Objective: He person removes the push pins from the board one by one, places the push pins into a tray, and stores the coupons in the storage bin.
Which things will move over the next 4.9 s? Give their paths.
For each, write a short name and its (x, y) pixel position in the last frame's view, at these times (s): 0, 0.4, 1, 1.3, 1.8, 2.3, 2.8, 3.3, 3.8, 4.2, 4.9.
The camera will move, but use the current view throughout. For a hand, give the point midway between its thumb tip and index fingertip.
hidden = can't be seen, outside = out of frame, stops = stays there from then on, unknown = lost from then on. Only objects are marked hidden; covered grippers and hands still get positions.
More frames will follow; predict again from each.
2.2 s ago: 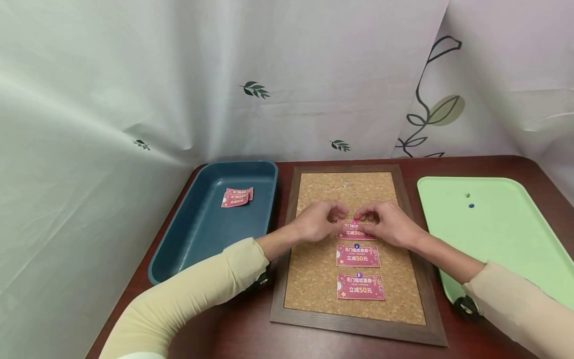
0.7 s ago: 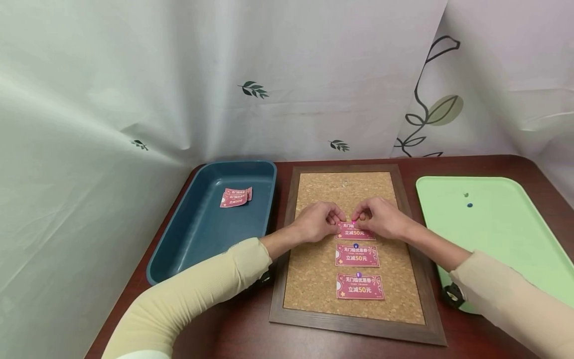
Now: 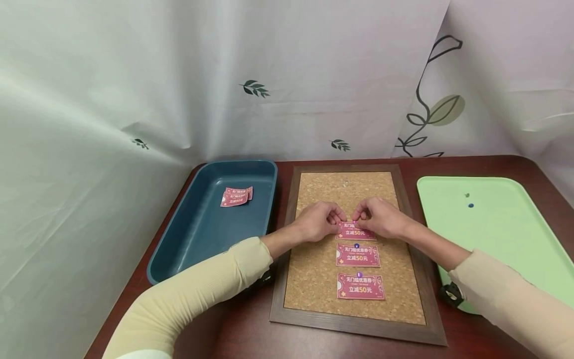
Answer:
pink coupon: (356, 230) (356, 230) (356, 230) (356, 230) (353, 230) (352, 231) (353, 231) (356, 230) (357, 231) (357, 231) (354, 216)
pink push pin: (355, 220) (355, 220) (355, 220) (355, 220) (355, 220) (356, 221) (356, 220) (357, 218) (363, 217) (374, 213) (394, 209)
left hand: (341, 227) (341, 227) (341, 227) (340, 227) (341, 226) (340, 227) (341, 227) (340, 227) (341, 227) (340, 225) (334, 214)
right hand: (353, 224) (354, 224) (352, 224) (354, 224) (354, 226) (354, 226) (355, 225) (357, 223) (364, 221) (373, 214) (395, 213)

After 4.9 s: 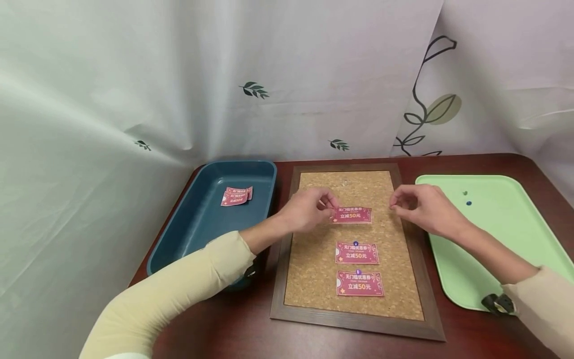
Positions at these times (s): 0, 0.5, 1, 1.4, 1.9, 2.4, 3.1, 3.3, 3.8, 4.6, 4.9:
pink coupon: (352, 214) (315, 203) (271, 194) (245, 193) (231, 195) (232, 199) stops
pink push pin: (391, 207) (405, 208) (423, 208) (441, 209) (457, 212) (464, 214) (465, 217) (466, 217) (471, 217) stops
left hand: (333, 212) (294, 199) (251, 189) (224, 187) (211, 190) (212, 194) (214, 196) (214, 195) (210, 190) (230, 178) (261, 184)
right hand: (393, 211) (407, 209) (427, 208) (445, 210) (461, 213) (468, 217) (469, 218) (470, 218) (476, 218) (477, 217) (477, 213)

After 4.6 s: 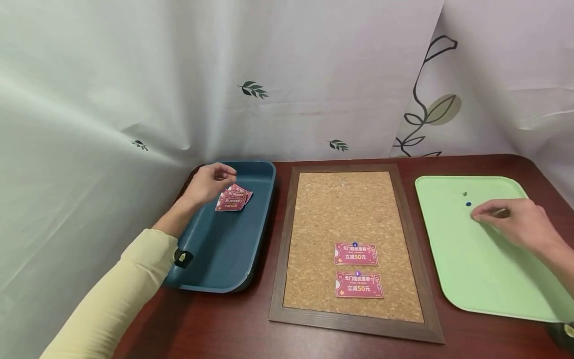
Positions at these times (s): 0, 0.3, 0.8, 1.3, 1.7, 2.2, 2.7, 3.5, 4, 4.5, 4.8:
left hand: (228, 178) (259, 184) (295, 205) (315, 209) (323, 212) (333, 220) (337, 231) (338, 245) (338, 248) stops
right hand: (477, 218) (477, 214) (478, 207) (463, 198) (439, 198) (401, 213) (373, 232) (357, 242) (355, 246) stops

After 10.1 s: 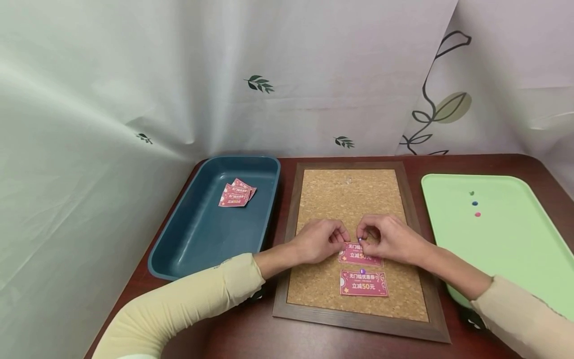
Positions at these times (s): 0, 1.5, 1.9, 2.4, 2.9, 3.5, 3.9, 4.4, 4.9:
pink coupon: (360, 253) (356, 242) (350, 239) (321, 216) (275, 196) (245, 189) (234, 194) (232, 201) (231, 203)
dark blue push pin: (361, 239) (372, 230) (378, 227) (389, 222) (405, 216) (439, 212) (458, 214) (468, 217) (471, 221)
left hand: (343, 247) (337, 238) (329, 231) (298, 208) (253, 183) (224, 179) (213, 183) (212, 191) (214, 194)
right hand: (360, 244) (372, 233) (380, 230) (392, 226) (407, 219) (443, 214) (463, 216) (474, 219) (477, 223)

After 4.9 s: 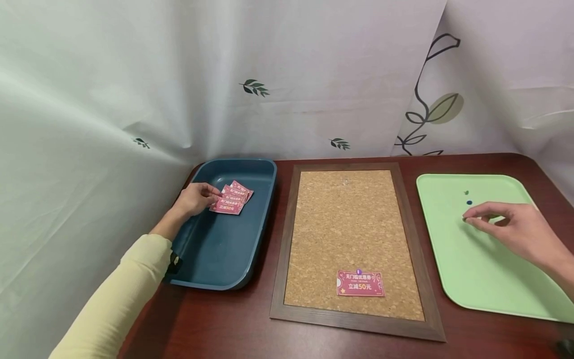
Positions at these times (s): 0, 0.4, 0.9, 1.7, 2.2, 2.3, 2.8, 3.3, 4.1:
dark blue push pin: (465, 220) (468, 222) (476, 221) stops
left hand: (211, 197) (212, 197) (207, 190) (224, 180) (236, 176) (239, 174) (254, 170) (273, 173) (305, 195)
right hand: (470, 222) (473, 224) (480, 224) (480, 224) (488, 203) (487, 197) (473, 185) (451, 186) (410, 210)

